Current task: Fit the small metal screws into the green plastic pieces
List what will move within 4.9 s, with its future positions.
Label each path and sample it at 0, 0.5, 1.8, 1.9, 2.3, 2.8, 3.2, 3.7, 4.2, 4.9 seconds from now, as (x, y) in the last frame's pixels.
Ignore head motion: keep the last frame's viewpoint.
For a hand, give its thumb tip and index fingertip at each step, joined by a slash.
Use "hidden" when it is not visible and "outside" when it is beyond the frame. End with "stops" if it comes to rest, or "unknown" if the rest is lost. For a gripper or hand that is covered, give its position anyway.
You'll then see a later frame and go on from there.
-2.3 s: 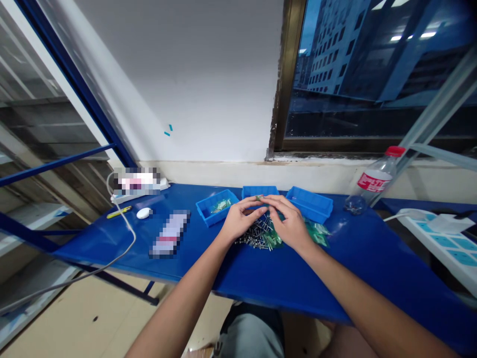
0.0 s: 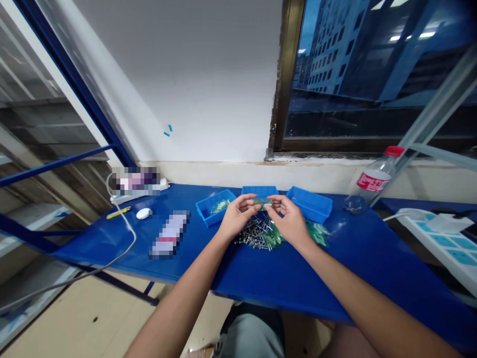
small green plastic piece: (262, 203) (262, 202) (227, 201) (222, 200) (222, 202) stops
left hand: (261, 208)/(257, 198) (266, 211)/(262, 199) (232, 199)/(238, 192) (223, 198)/(228, 193) (236, 198)/(229, 203) (264, 199)/(266, 200) (263, 203)/(266, 201) (266, 205)/(270, 206) (267, 208)/(269, 200) (264, 208)/(262, 190)
right hand: (267, 207)/(268, 199) (265, 212)/(263, 208) (266, 209)/(264, 202) (267, 209)/(264, 202) (257, 226)/(254, 218) (261, 225)/(258, 226) (267, 217)/(262, 213) (268, 209)/(267, 209) (269, 211)/(269, 205) (267, 210)/(264, 207)

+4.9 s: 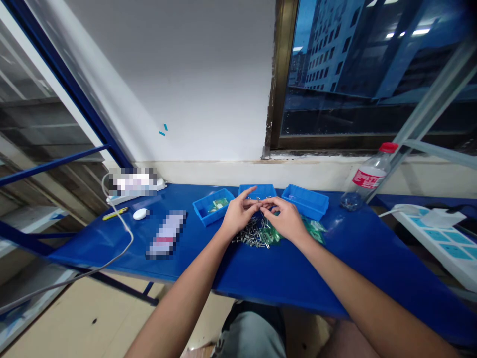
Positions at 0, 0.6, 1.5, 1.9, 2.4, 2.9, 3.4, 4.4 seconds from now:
small metal screw: (259, 203) (259, 203) (253, 182) (239, 190) (258, 190) (267, 201) stops
left hand: (261, 206)/(259, 189) (259, 205)/(255, 187) (259, 220)/(264, 216) (254, 219)/(259, 217) (259, 219)/(266, 216) (260, 220)/(265, 218) (257, 215)/(263, 214) (263, 208)/(261, 200)
right hand: (263, 208)/(261, 206) (264, 206)/(260, 209) (254, 187)/(256, 194) (244, 194)/(244, 198) (261, 192)/(262, 192) (273, 204)/(269, 204) (273, 206)/(268, 205) (268, 208)/(267, 207)

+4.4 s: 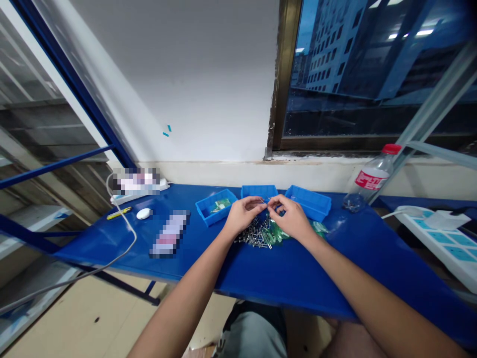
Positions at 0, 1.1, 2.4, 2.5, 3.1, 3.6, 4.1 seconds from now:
small metal screw: (267, 203) (266, 203) (265, 203) (265, 203) (267, 199) (273, 197) (274, 196)
left hand: (266, 208)/(263, 200) (264, 209)/(266, 207) (264, 210)/(264, 194) (262, 206)/(260, 191) (278, 231)/(280, 217) (287, 237)/(284, 225) (284, 223)/(285, 223)
right hand: (270, 208)/(269, 208) (271, 209)/(267, 207) (270, 208)/(269, 209) (269, 208)/(268, 211) (269, 200)/(273, 209) (276, 197)/(278, 205) (278, 196)/(279, 203)

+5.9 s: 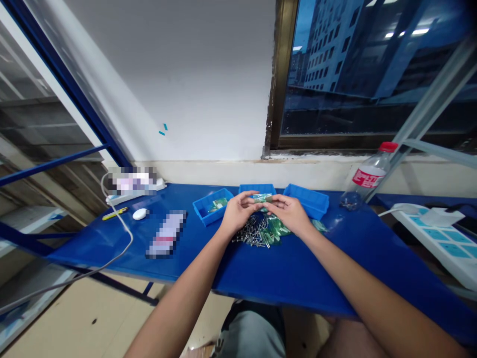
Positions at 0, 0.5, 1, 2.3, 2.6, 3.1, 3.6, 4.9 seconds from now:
small green plastic piece: (260, 199) (257, 200) (260, 201) (214, 206) stops
left hand: (264, 206)/(259, 195) (262, 204)/(260, 196) (262, 206)/(259, 196) (266, 197)/(269, 200) (263, 203)/(266, 205) (262, 202)/(264, 205) (260, 199)/(263, 202) (263, 205)/(256, 197)
right hand: (265, 205)/(265, 203) (266, 207)/(263, 201) (266, 204)/(267, 199) (259, 224)/(255, 224) (259, 224)/(256, 225) (260, 220)/(257, 222) (261, 215)/(255, 213) (267, 202)/(267, 197)

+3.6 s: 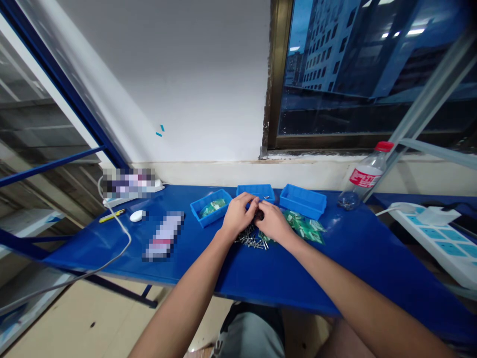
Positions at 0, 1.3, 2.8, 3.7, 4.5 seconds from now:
left hand: (258, 200)/(261, 203) (261, 206)/(253, 198) (261, 204)/(254, 188) (260, 220)/(266, 216) (253, 213)/(261, 208)
right hand: (259, 216)/(253, 214) (265, 203)/(264, 198) (260, 209)/(258, 212) (264, 202)/(268, 214) (266, 204)/(264, 208)

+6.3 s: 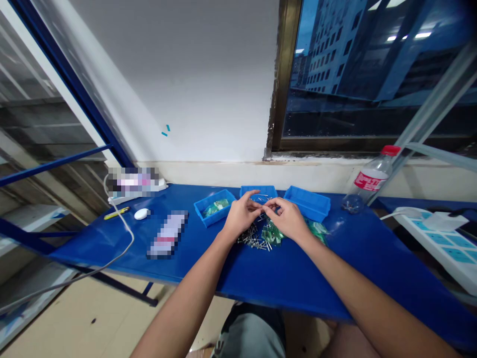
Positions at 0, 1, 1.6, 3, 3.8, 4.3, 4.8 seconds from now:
left hand: (262, 211)/(260, 193) (265, 224)/(270, 217) (258, 206)/(262, 203) (262, 213)/(259, 204) (266, 204)/(266, 202) (270, 226)/(274, 219) (259, 220)/(269, 217)
right hand: (266, 208)/(264, 208) (267, 202)/(268, 213) (269, 205)/(268, 208) (266, 209)/(265, 210) (267, 207)/(268, 208) (267, 196)/(267, 206) (268, 202)/(268, 211)

